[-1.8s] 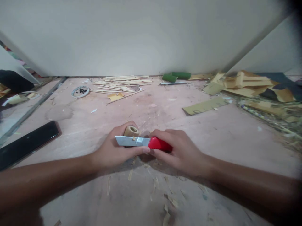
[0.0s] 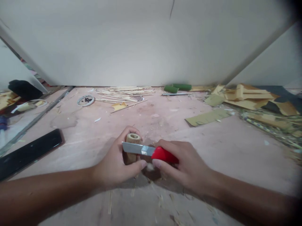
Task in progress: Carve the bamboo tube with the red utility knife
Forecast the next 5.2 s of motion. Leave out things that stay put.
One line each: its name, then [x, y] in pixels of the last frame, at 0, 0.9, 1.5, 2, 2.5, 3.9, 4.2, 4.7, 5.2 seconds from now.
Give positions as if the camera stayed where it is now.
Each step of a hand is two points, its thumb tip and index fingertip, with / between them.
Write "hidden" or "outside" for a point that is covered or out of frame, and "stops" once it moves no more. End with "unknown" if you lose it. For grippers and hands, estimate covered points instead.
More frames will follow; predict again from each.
left hand: [148, 162]/[141, 142] [157, 162]/[144, 147] [151, 153]/[137, 147] [152, 151]/[135, 148] [152, 153]/[138, 149] [153, 156]/[140, 152] [152, 158]/[139, 151] stops
right hand: [153, 160]/[162, 162] [152, 162]/[158, 162] [150, 153]/[159, 156] [149, 154]/[159, 157] [150, 157]/[159, 160] [151, 160]/[158, 161] [153, 160]/[159, 161] [155, 161]/[160, 162] [156, 162]/[159, 162]

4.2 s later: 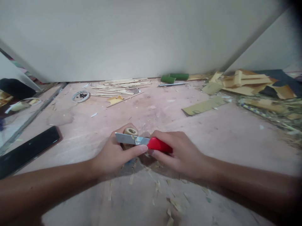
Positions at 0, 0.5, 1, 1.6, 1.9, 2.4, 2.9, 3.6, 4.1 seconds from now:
red utility knife: [149, 143] [149, 143] [148, 143] [148, 143] [148, 142] [157, 127] [149, 140] [147, 144] [160, 114]
left hand: [148, 147]/[136, 142] [149, 148]/[136, 143] [149, 148]/[137, 143] [148, 147]/[137, 142] [150, 147]/[133, 143] [146, 141]/[128, 147] [145, 145]/[137, 133] [152, 150]/[135, 141] [144, 135]/[129, 143]
right hand: [150, 150]/[156, 151] [152, 150]/[157, 151] [153, 151]/[156, 151] [153, 151]/[157, 151] [151, 150]/[158, 150] [152, 132]/[162, 139] [148, 147]/[157, 148] [147, 149]/[153, 151] [159, 121]/[166, 133]

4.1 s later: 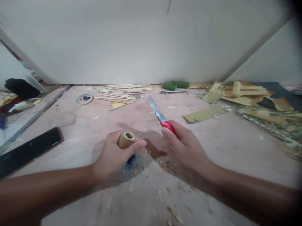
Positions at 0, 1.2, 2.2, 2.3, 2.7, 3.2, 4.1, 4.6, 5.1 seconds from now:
short tan bamboo tube: [126, 140] [130, 139] [132, 141] [133, 141] [140, 145] [133, 144] [132, 142] [129, 140] [130, 140]
red utility knife: [163, 121] [150, 150] [151, 149] [151, 149] [155, 140] [154, 143] [150, 151] stops
left hand: [146, 141]/[131, 149] [153, 156]/[134, 146] [153, 154]/[140, 143] [152, 152]/[139, 145] [149, 151]/[151, 144] [150, 155]/[142, 141] [154, 158]/[142, 144] [150, 156]/[138, 140] [148, 155]/[140, 135]
right hand: [161, 128]/[168, 140] [149, 157]/[158, 158] [150, 156]/[157, 158] [150, 155]/[157, 157] [152, 144]/[159, 152] [151, 148]/[157, 154] [149, 159]/[153, 159] stops

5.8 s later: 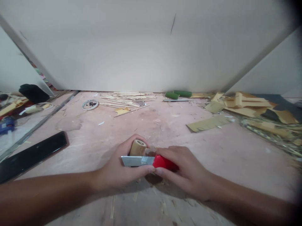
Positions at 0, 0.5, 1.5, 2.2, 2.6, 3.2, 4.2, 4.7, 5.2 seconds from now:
left hand: [157, 168]/[149, 151] [157, 169]/[144, 155] [156, 166]/[143, 153] [157, 170]/[145, 155] [157, 167]/[146, 154] [159, 169]/[143, 156] [158, 171]/[140, 157] [160, 166]/[142, 156] [159, 165]/[143, 156]
right hand: [153, 168]/[154, 165] [154, 171]/[152, 163] [153, 165]/[154, 160] [153, 169]/[154, 164] [153, 169]/[154, 164] [153, 168]/[157, 167] [153, 167]/[156, 165] [152, 166]/[160, 166] [153, 168]/[157, 165]

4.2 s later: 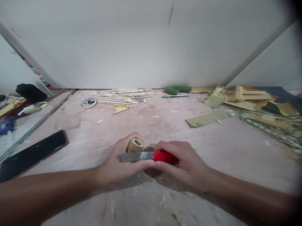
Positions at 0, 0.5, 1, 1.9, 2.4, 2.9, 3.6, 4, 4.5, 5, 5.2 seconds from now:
left hand: [157, 166]/[139, 153] [159, 161]/[141, 152] [158, 160]/[142, 152] [157, 160]/[142, 152] [157, 161]/[143, 153] [158, 161]/[144, 152] [157, 162]/[143, 153] [157, 162]/[143, 153] [157, 161]/[143, 153] [158, 163]/[142, 153] [157, 165]/[141, 154]

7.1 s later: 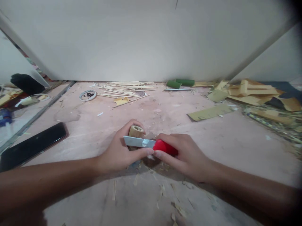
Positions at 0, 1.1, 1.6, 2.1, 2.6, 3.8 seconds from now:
left hand: [156, 151]/[144, 135] [156, 151]/[145, 141] [157, 151]/[145, 141] [157, 150]/[145, 140] [157, 151]/[145, 140] [157, 152]/[146, 143]

